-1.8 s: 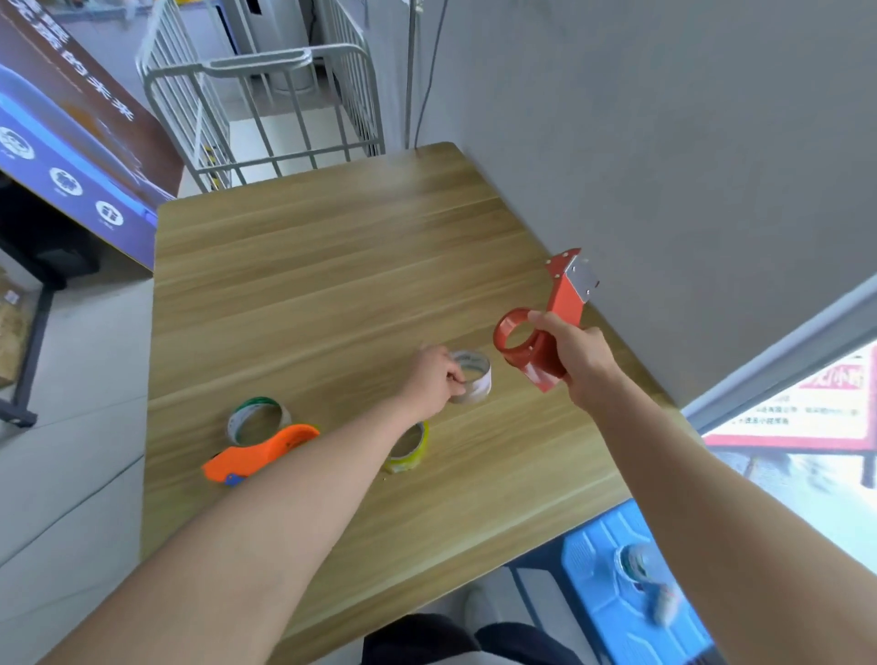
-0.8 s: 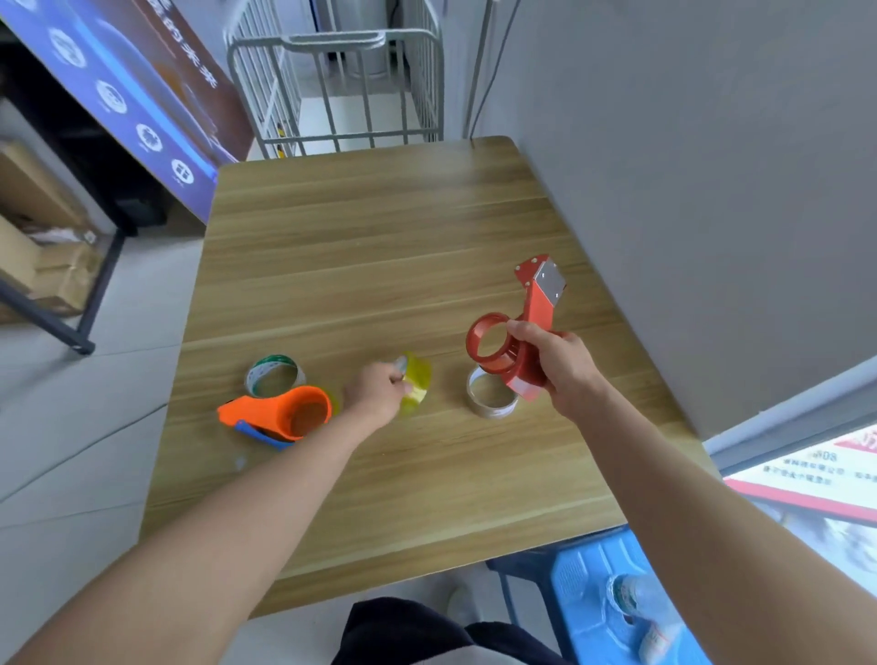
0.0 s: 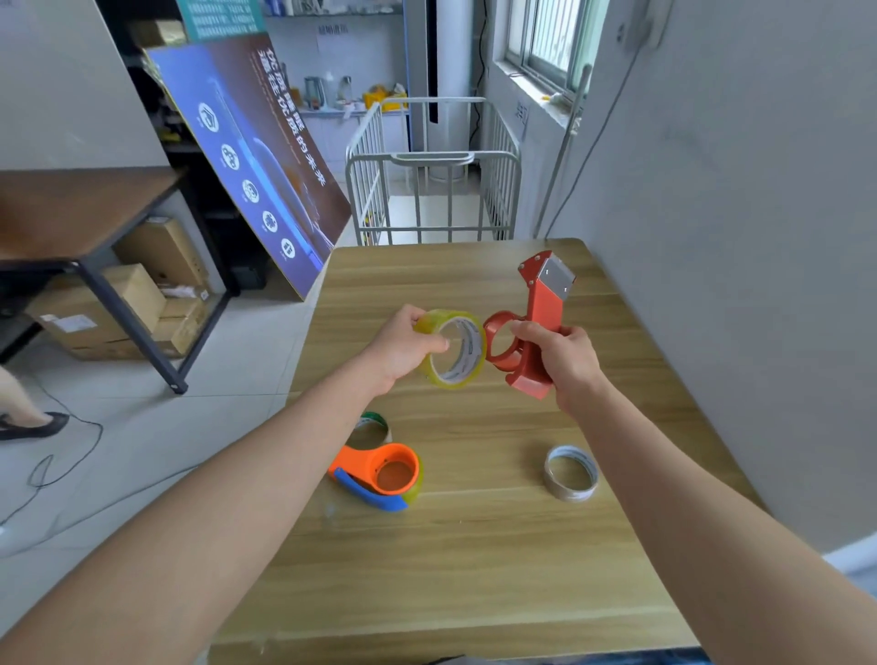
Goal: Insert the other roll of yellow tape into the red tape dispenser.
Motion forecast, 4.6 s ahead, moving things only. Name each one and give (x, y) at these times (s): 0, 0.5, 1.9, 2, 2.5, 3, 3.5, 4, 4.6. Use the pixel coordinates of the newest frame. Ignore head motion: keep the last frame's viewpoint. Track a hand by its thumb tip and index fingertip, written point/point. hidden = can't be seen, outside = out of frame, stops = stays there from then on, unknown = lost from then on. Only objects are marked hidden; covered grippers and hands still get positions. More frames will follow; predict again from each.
red tape dispenser: (534, 326) (498, 328) (461, 350) (463, 349) (460, 348) (462, 344) (462, 344) (451, 347) (454, 344)
yellow tape roll: (452, 348) (418, 353) (393, 365) (391, 364) (390, 363) (399, 362) (404, 357) (409, 369) (405, 362)
left hand: (450, 344)/(436, 324) (396, 341)/(415, 311) (421, 367)/(398, 326) (417, 382)/(378, 323) (412, 351)/(376, 328) (409, 342)/(406, 341) (421, 337)/(421, 344) (423, 344)/(422, 348) (427, 384)/(428, 364)
right hand: (509, 330)/(522, 336) (473, 333)/(485, 338) (440, 366)/(465, 348) (441, 364)/(466, 349) (437, 360)/(463, 349) (439, 358)/(463, 348) (443, 354)/(465, 345) (429, 365)/(455, 348) (428, 358)/(453, 353)

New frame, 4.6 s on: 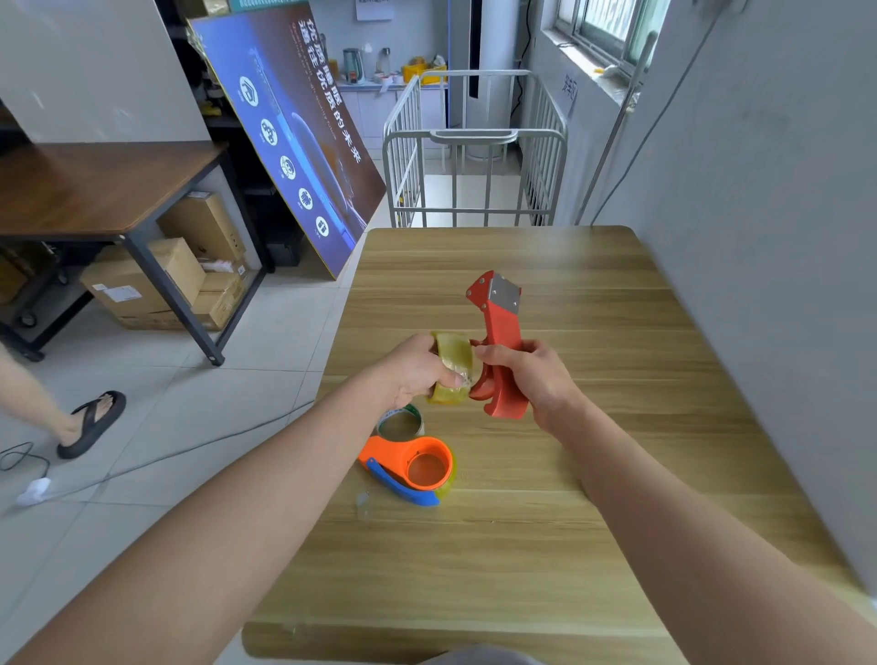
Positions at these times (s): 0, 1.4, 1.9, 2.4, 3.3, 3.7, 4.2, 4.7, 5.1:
red tape dispenser: (500, 343) (488, 338) (489, 380) (468, 391) (450, 415) (455, 433) (456, 434) (469, 438) (482, 436)
yellow tape roll: (454, 366) (453, 358) (472, 350) (456, 367) hidden hidden hidden hidden hidden
left hand: (469, 384)/(470, 361) (481, 362)/(470, 359) (462, 333)/(466, 330) (450, 353)/(453, 338) (441, 363)/(440, 361) (423, 358)/(423, 356) (448, 389)/(447, 391) (420, 344)/(417, 352) (410, 322)/(407, 333)
right hand: (472, 357)/(497, 351) (459, 368)/(478, 340) (475, 425)/(457, 387) (469, 440)/(455, 402) (461, 461)/(442, 430) (460, 480)/(447, 444) (470, 481)/(450, 448) (462, 461)/(458, 455) (471, 451)/(467, 451)

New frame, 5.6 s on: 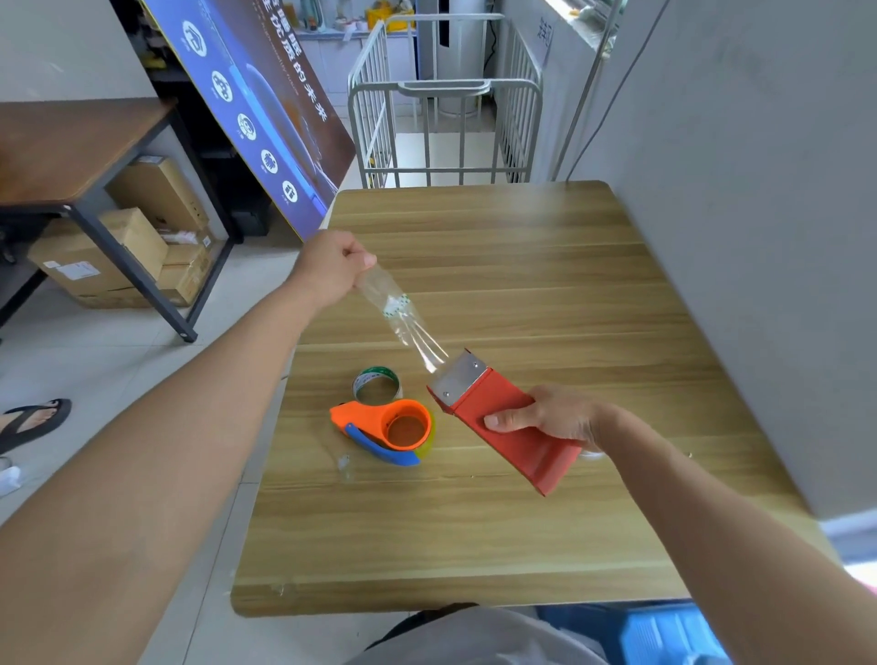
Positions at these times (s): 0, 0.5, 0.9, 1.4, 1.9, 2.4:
red tape dispenser: (502, 420) (507, 385) (498, 373) (489, 374) (478, 383) (477, 381)
yellow tape roll: hidden (532, 428) (515, 418) (515, 406) (514, 396) (509, 392)
left hand: (368, 257)/(366, 267) (469, 343)/(477, 339) (477, 394)/(492, 389) (470, 423)/(473, 406) (456, 438)/(460, 432) (458, 443)/(460, 432)
right hand: (481, 425)/(490, 431) (499, 386)/(503, 383) (489, 382)/(490, 376) (491, 391)/(492, 396) (488, 411)/(489, 378) (489, 409)/(484, 392)

